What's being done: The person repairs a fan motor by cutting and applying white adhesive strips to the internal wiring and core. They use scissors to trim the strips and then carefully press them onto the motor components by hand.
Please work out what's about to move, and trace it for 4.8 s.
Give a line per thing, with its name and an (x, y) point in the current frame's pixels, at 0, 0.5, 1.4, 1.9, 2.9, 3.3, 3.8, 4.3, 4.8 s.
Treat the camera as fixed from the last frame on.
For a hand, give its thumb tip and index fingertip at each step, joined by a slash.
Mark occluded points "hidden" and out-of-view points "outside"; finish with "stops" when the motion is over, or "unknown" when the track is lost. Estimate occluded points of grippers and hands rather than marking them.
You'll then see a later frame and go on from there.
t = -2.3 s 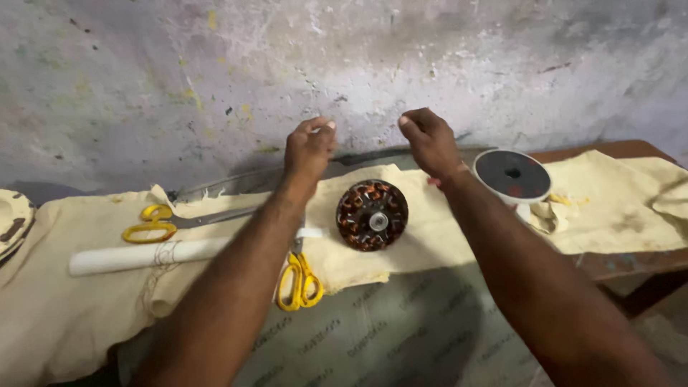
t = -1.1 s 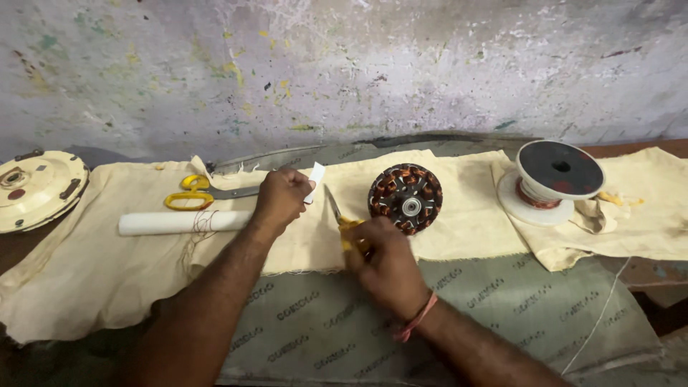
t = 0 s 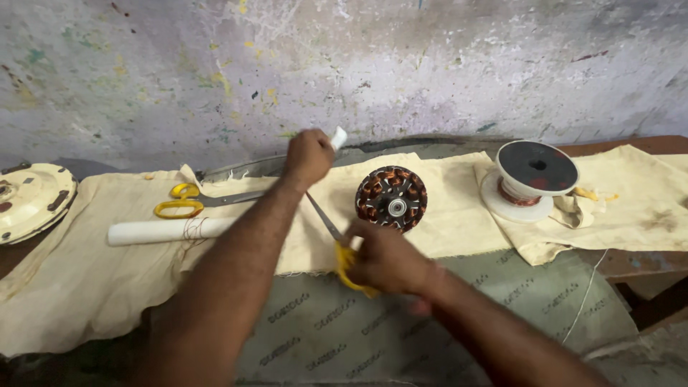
small yellow-handled scissors: (340, 243) (434, 168) (403, 178) (404, 171) (407, 171) (404, 173) (427, 184) (429, 168) (433, 167)
white adhesive strip: (338, 139) (341, 163) (351, 169) (360, 166) (363, 168) (350, 168) (339, 157) (354, 144) (370, 137)
left hand: (329, 148)/(328, 148) (339, 174)/(337, 176) (344, 173)/(345, 172) (353, 176)/(350, 172) (358, 176)/(354, 176) (357, 176)/(347, 181) (351, 153)/(340, 161) (355, 149)/(354, 147) (368, 142)/(367, 135)
right hand: (346, 273)/(342, 249) (440, 192)/(439, 168) (421, 197)/(424, 194) (424, 194)/(427, 193) (428, 193)/(431, 193) (429, 198)/(430, 197) (447, 196)/(436, 177) (434, 200)/(429, 168) (438, 201)/(434, 170)

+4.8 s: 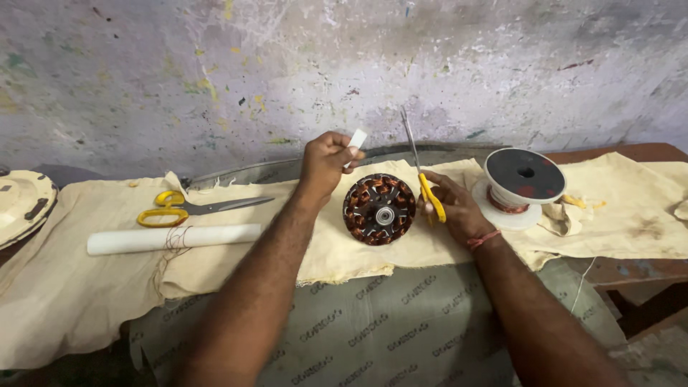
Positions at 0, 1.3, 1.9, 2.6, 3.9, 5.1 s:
small yellow-handled scissors: (420, 174) (408, 192) (413, 211) stops
large yellow-handled scissors: (199, 210) (197, 211) (253, 202) (354, 184) (418, 188) (352, 276)
white adhesive strip: (356, 142) (241, 175) (225, 152) (315, 133) (363, 216) (355, 202)
left hand: (353, 148)/(352, 140) (229, 209)/(238, 194) (212, 184)/(217, 177) (336, 147)/(330, 159) (350, 219)/(352, 206) (330, 209)/(331, 203)
right hand: (427, 207)/(421, 174) (419, 212)/(424, 204) (429, 203)/(430, 187) (366, 234)/(372, 208) (402, 233)/(411, 188) (365, 331)/(351, 300)

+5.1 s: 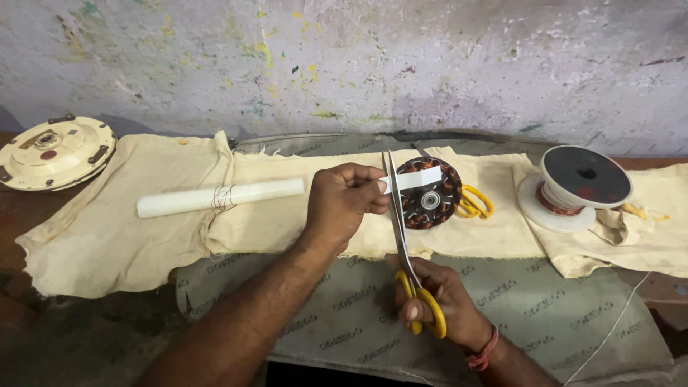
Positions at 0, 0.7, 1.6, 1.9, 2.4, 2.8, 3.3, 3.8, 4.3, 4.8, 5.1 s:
large yellow-handled scissors: (403, 253) (396, 249) (387, 254) (379, 260) (516, 192) (509, 204) (515, 215) stops
white adhesive strip: (409, 180) (398, 177) (376, 179) (366, 185) (365, 190) (391, 192) (430, 185) (431, 176) (432, 169) (434, 162) (437, 159)
copper-wound fan motor stator: (427, 192) (427, 192) (427, 192) (427, 192) (427, 192) (427, 192) (427, 192) (427, 192) (424, 192) (401, 191) (400, 186)
left hand: (382, 183)/(383, 178) (371, 179)/(375, 174) (355, 182)/(356, 178) (346, 186)/(347, 184) (360, 188)/(366, 181) (385, 195)/(390, 186) (425, 178)/(432, 168) (440, 142)/(432, 148) (422, 145)/(409, 169) (372, 165)/(373, 135) (371, 161)/(384, 144)
right hand: (407, 308)/(391, 277) (404, 301)/(380, 258) (388, 292)/(374, 267) (380, 293)/(368, 272) (491, 220)/(535, 181) (506, 241)/(528, 214) (475, 196)/(476, 183) (479, 159)/(478, 160) (472, 165)/(470, 164) (439, 163)/(438, 163) (439, 163)/(436, 163)

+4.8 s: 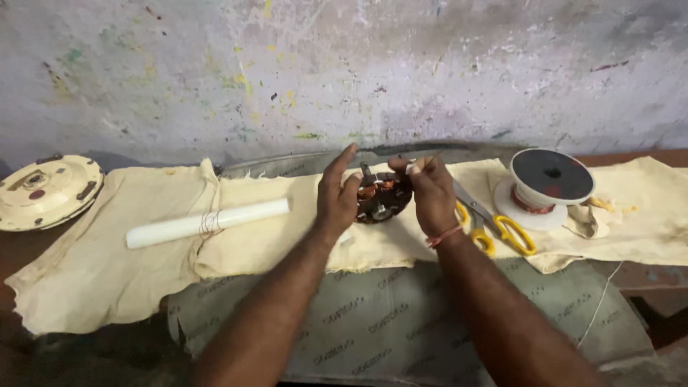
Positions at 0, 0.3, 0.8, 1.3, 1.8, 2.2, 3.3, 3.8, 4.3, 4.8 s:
copper-wound fan motor stator: (382, 197) (382, 193) (388, 187) stops
left hand: (354, 175)/(353, 148) (354, 173)/(365, 156) (355, 168)/(336, 141) (384, 181)/(380, 167) (382, 181)/(382, 174) (382, 178)/(382, 172) (384, 183)/(380, 156) (386, 183)/(385, 162) stops
right hand: (415, 169)/(415, 169) (418, 170)/(416, 170) (420, 158)/(418, 162) (411, 176)/(408, 173) (410, 186)/(403, 172) (410, 191)/(399, 176) (412, 171)/(410, 163) (408, 184)/(403, 175) stops

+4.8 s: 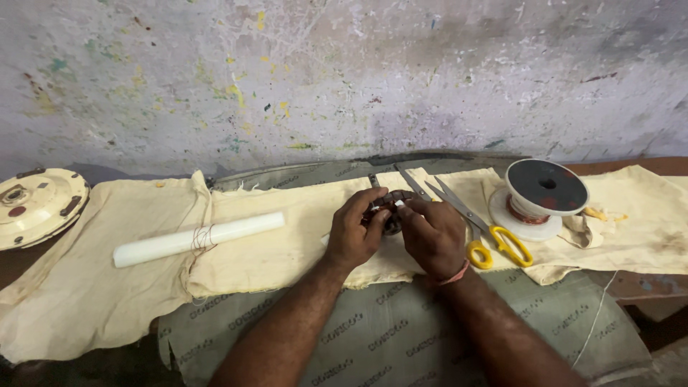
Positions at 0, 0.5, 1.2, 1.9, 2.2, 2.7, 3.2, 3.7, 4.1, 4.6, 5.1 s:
white adhesive strip: (399, 203) (399, 207) (398, 207) (398, 191) (397, 185) (397, 175) (402, 199) (402, 206) (409, 207) (401, 206) (400, 208)
left hand: (384, 211)/(382, 190) (383, 213)/(383, 192) (383, 213)/(383, 192) (383, 197)/(377, 178) (387, 192)/(381, 178) (391, 190)/(391, 174) (392, 194)/(392, 178) (390, 199)/(391, 182) (392, 208)/(395, 189) (392, 213)/(396, 195) (391, 214)/(397, 195)
right hand: (402, 214)/(400, 207) (403, 216)/(403, 211) (407, 217)/(404, 215) (411, 199)/(399, 185) (406, 197)/(397, 186) (409, 194)/(399, 187) (411, 198)/(402, 190) (412, 207)/(402, 196) (420, 214)/(420, 213) (406, 216)/(403, 210) (407, 220)/(405, 215)

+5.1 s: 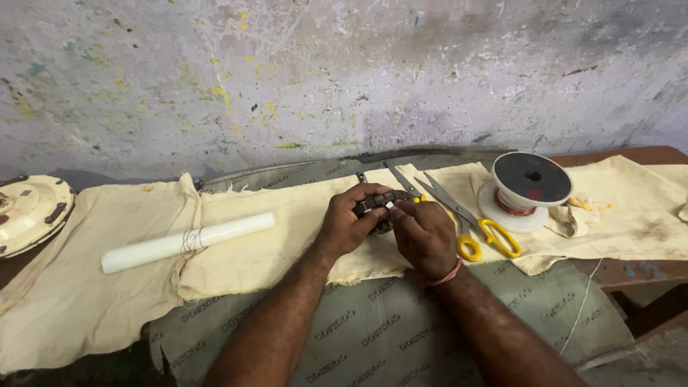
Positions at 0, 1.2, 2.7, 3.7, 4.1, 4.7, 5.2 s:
left hand: (382, 211)/(387, 193) (385, 212)/(386, 193) (378, 209)/(386, 190) (378, 204)/(388, 189) (376, 204)/(388, 190) (373, 186)/(382, 177) (375, 205)/(385, 192)
right hand: (396, 217)/(395, 212) (397, 218)/(393, 214) (399, 218)/(391, 214) (398, 217)/(383, 207) (398, 217)/(386, 213) (390, 206)/(377, 194) (402, 213)/(399, 209)

